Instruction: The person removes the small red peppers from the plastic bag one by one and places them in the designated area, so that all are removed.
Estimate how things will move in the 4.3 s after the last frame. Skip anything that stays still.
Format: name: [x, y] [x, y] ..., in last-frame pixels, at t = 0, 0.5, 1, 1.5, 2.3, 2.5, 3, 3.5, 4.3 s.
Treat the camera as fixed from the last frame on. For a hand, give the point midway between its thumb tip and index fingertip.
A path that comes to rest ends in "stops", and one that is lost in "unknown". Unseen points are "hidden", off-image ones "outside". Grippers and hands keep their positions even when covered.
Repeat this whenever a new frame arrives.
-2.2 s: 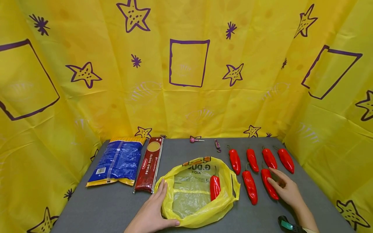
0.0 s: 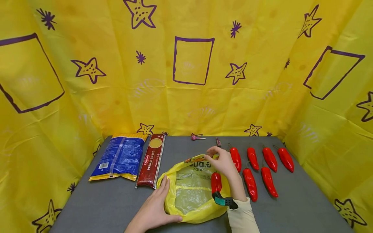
small red pepper: [216, 183] [216, 183] [214, 185] [212, 184] [209, 182] [206, 180] [204, 178] [202, 172] [210, 168]
right hand: [204, 156] [207, 174] [207, 181] [205, 179] [201, 175] [198, 172] [196, 168] [196, 162] [204, 158]

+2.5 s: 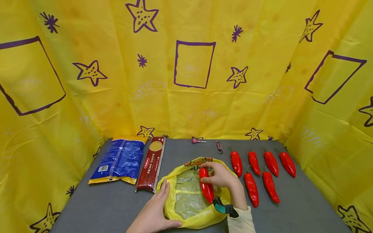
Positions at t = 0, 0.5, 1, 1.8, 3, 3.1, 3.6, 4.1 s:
small red pepper: [206, 184] [205, 182] [202, 176] [211, 172] [259, 179] [267, 180] [294, 191] [291, 195]
right hand: [199, 176] [196, 172] [197, 166] [204, 161] [256, 168] [264, 168] [288, 181] [287, 185]

